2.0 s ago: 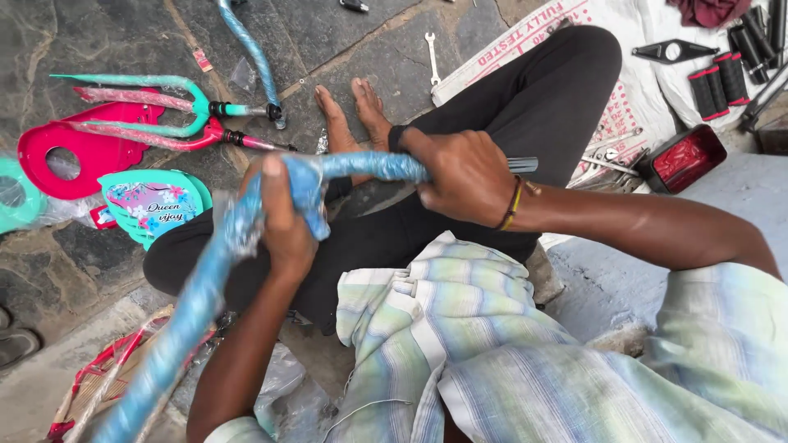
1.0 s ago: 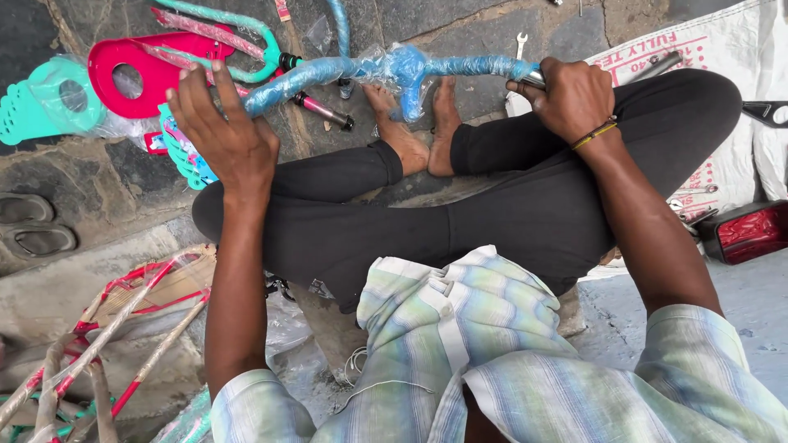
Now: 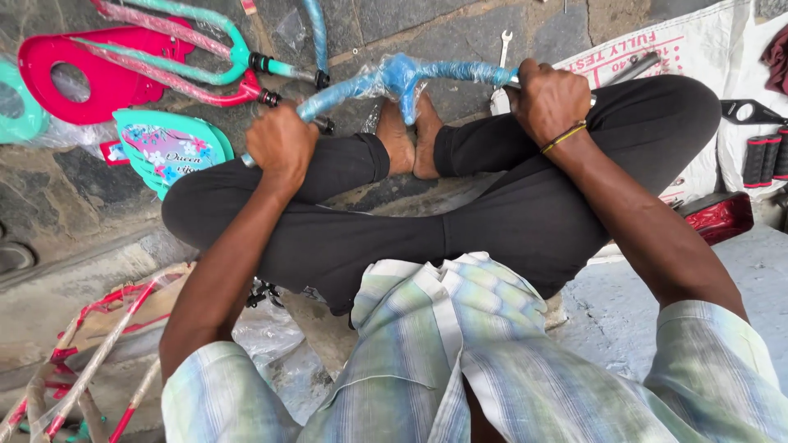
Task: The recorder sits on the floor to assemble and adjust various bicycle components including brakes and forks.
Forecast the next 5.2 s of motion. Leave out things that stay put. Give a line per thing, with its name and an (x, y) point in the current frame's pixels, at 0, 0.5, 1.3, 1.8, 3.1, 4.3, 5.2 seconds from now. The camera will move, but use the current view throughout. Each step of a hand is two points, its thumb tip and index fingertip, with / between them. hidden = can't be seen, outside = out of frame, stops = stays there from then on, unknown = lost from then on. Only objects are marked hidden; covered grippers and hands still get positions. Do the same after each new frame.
blue plastic-wrapped handlebar: (399, 74) (403, 76) (401, 93) (395, 99) (410, 48) (415, 67) (414, 68)
left hand: (307, 125)/(292, 124) (325, 122)/(316, 120) (324, 177)/(302, 188) (330, 182)/(312, 192) (178, 123)/(175, 142) (270, 133)/(268, 117) (296, 118)/(292, 112)
right hand: (507, 89)/(529, 88) (511, 100)/(527, 98) (518, 106)/(533, 103) (512, 113)/(526, 110) (521, 76)/(534, 74) stops

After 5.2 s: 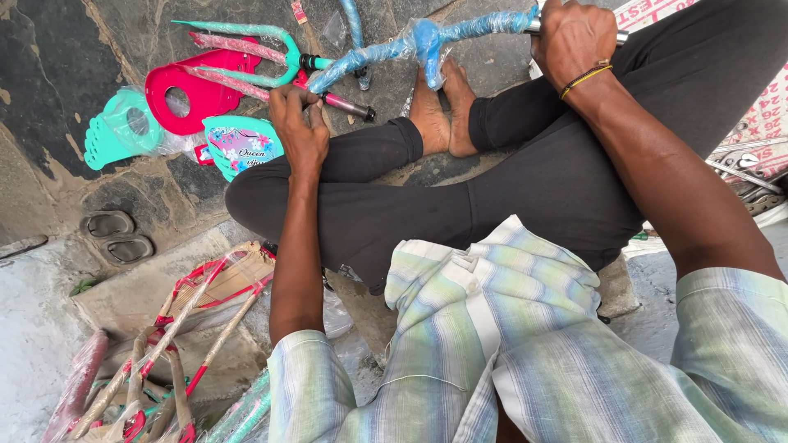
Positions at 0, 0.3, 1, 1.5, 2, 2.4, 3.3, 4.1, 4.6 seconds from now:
blue plastic-wrapped handlebar: (425, 38) (425, 37) (433, 23) (432, 30) (433, 29) (434, 30) (435, 28) (434, 22) (442, 19)
left hand: (318, 104)/(312, 98) (317, 104)/(308, 98) (280, 109)/(257, 95) (284, 104)/(258, 89) (281, 111)/(277, 93) (280, 110)/(280, 101) (257, 119)/(253, 110) (279, 98)/(275, 90) (264, 79)/(246, 64)
right hand: (544, 31)/(557, 26) (545, 31)/(559, 22) (559, 27)/(570, 25) (556, 27)/(567, 28) (558, 25)/(570, 26) (558, 21)/(570, 28) (557, 25)/(568, 24) (563, 17)/(576, 15) (566, 16)/(579, 14)

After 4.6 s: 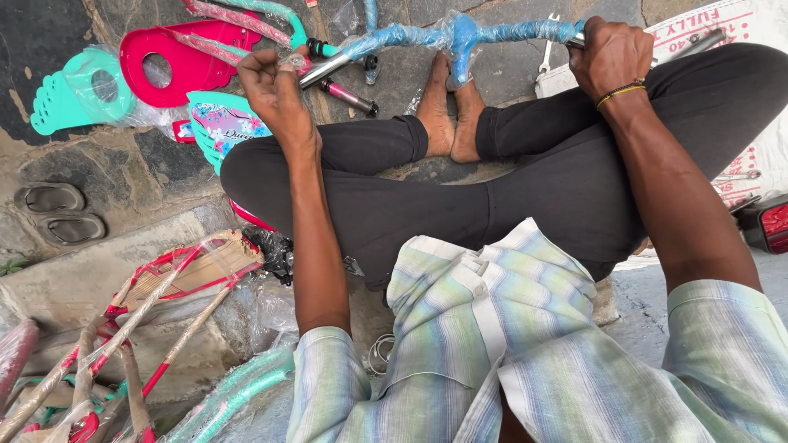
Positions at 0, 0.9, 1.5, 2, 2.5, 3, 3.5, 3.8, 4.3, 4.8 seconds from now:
blue plastic-wrapped handlebar: (463, 32) (451, 50) (441, 64) (457, 34) (516, 46) (487, 54) (497, 46) (497, 48) (492, 62) (508, 34)
left hand: (288, 66)/(273, 48) (376, 90)/(356, 90) (366, 96)/(357, 93) (408, 81)/(383, 83) (488, 157)/(460, 130) (395, 118)/(383, 82) (382, 132)/(366, 96) (380, 123)/(376, 102) (370, 105)/(368, 107) (475, 125)/(483, 119)
right hand: (580, 46)/(593, 46) (564, 49)/(580, 46) (553, 46)/(568, 47) (525, 39)/(543, 6) (524, 35)/(506, 18) (489, 102)/(500, 9) (496, 97)/(506, 5) (503, 90)/(500, 14) (501, 99)/(491, 25) (490, 63)/(513, 12)

